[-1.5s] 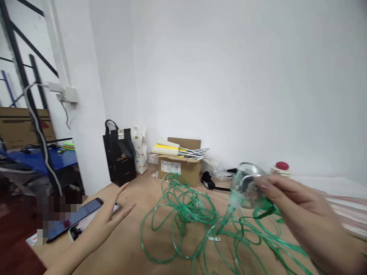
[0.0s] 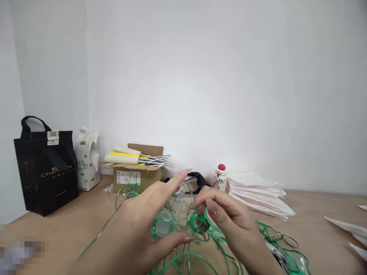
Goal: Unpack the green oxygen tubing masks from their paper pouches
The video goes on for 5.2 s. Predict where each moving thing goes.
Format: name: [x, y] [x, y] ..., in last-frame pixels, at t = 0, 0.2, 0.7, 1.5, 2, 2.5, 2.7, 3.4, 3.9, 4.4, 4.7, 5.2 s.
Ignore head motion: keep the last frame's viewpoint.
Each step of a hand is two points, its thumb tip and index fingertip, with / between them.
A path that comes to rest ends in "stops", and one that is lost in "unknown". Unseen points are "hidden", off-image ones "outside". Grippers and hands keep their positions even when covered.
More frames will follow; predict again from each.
clear plastic oxygen mask: [179, 206] [179, 209] [181, 215] [176, 216] [173, 209] [176, 215] [175, 204] [182, 204] [150, 185] [151, 185] [163, 184] [169, 188]
green elastic strap: [198, 224] [199, 223] [203, 229] [198, 226] [196, 229] [210, 231] [196, 224] [197, 230] [216, 220] [246, 229] [269, 236] [269, 236]
green oxygen tubing: [178, 261] [186, 267] [184, 267] [182, 266] [182, 266] [191, 269] [186, 264] [104, 244] [172, 246] [171, 256] [182, 264] [181, 253]
small metal nose clip: hidden hidden [183, 197] [180, 197] [177, 189] [179, 194] [179, 186] [185, 187] [149, 168] [160, 172] [165, 173] [173, 175]
left hand: [188, 233]/[186, 171] [190, 235]/[183, 168] [196, 249]/[194, 178] [181, 240]/[188, 180] [182, 224]/[180, 173] [183, 232]/[182, 176] [183, 217]/[178, 171] [180, 206]/[182, 175] [156, 193]/[148, 153] [148, 191]/[156, 161] [164, 194]/[151, 159] [173, 198]/[164, 181]
right hand: [206, 201]/[196, 213] [204, 218]/[200, 230] [206, 211]/[204, 238] [201, 206]/[203, 234] [199, 199]/[194, 219] [211, 198]/[211, 219] [195, 195]/[195, 214] [193, 186]/[192, 204] [229, 168]/[228, 182] unknown

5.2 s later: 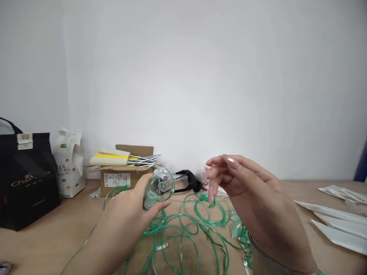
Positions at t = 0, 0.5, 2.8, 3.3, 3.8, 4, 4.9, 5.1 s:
clear plastic oxygen mask: [159, 186] [171, 190] [177, 217] [179, 219] [181, 221] [174, 217] [180, 181] [169, 190]
green oxygen tubing: [172, 244] [175, 233] [93, 222] [92, 227] [91, 231] [95, 233] [174, 230] [173, 233]
small metal nose clip: [162, 173] [175, 177] hidden hidden hidden [174, 202] [159, 191] [163, 192]
left hand: [163, 195]/[154, 179] [171, 197]/[167, 179] unknown
right hand: [225, 162]/[211, 163] [180, 173]/[175, 185] [179, 195]/[184, 222] unknown

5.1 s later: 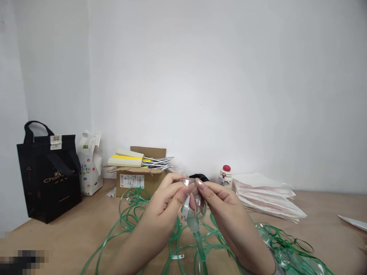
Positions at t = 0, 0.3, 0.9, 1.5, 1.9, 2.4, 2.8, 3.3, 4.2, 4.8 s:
clear plastic oxygen mask: [192, 199] [177, 192] [179, 194] [183, 192] [180, 187] [177, 188] [167, 190] [161, 189] [162, 188] [118, 177]
green oxygen tubing: [201, 251] [187, 242] [201, 255] [221, 245] [211, 242] [211, 250] [202, 251] [182, 236] [182, 217] [192, 227]
small metal nose clip: [186, 200] [179, 198] [187, 208] hidden hidden hidden hidden hidden hidden hidden
left hand: [189, 185]/[195, 211] [179, 182]/[185, 194] [182, 188]/[193, 188] [189, 192]/[195, 187] [184, 184]/[189, 175] [184, 180]/[170, 185] [176, 179]/[168, 191] [169, 174]/[165, 177] [168, 174]/[163, 188] [123, 159]/[118, 166]
right hand: [197, 180]/[196, 204] [196, 183]/[190, 182] [187, 204]/[187, 219] unknown

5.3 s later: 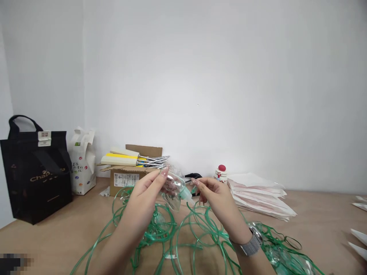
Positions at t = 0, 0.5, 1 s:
clear plastic oxygen mask: [173, 187] [178, 188] [189, 196]
left hand: [171, 170]/[176, 181] [173, 170]/[182, 177] [187, 182]/[193, 192]
right hand: [194, 178]/[193, 185] [199, 177]/[194, 171] [188, 197]/[183, 183]

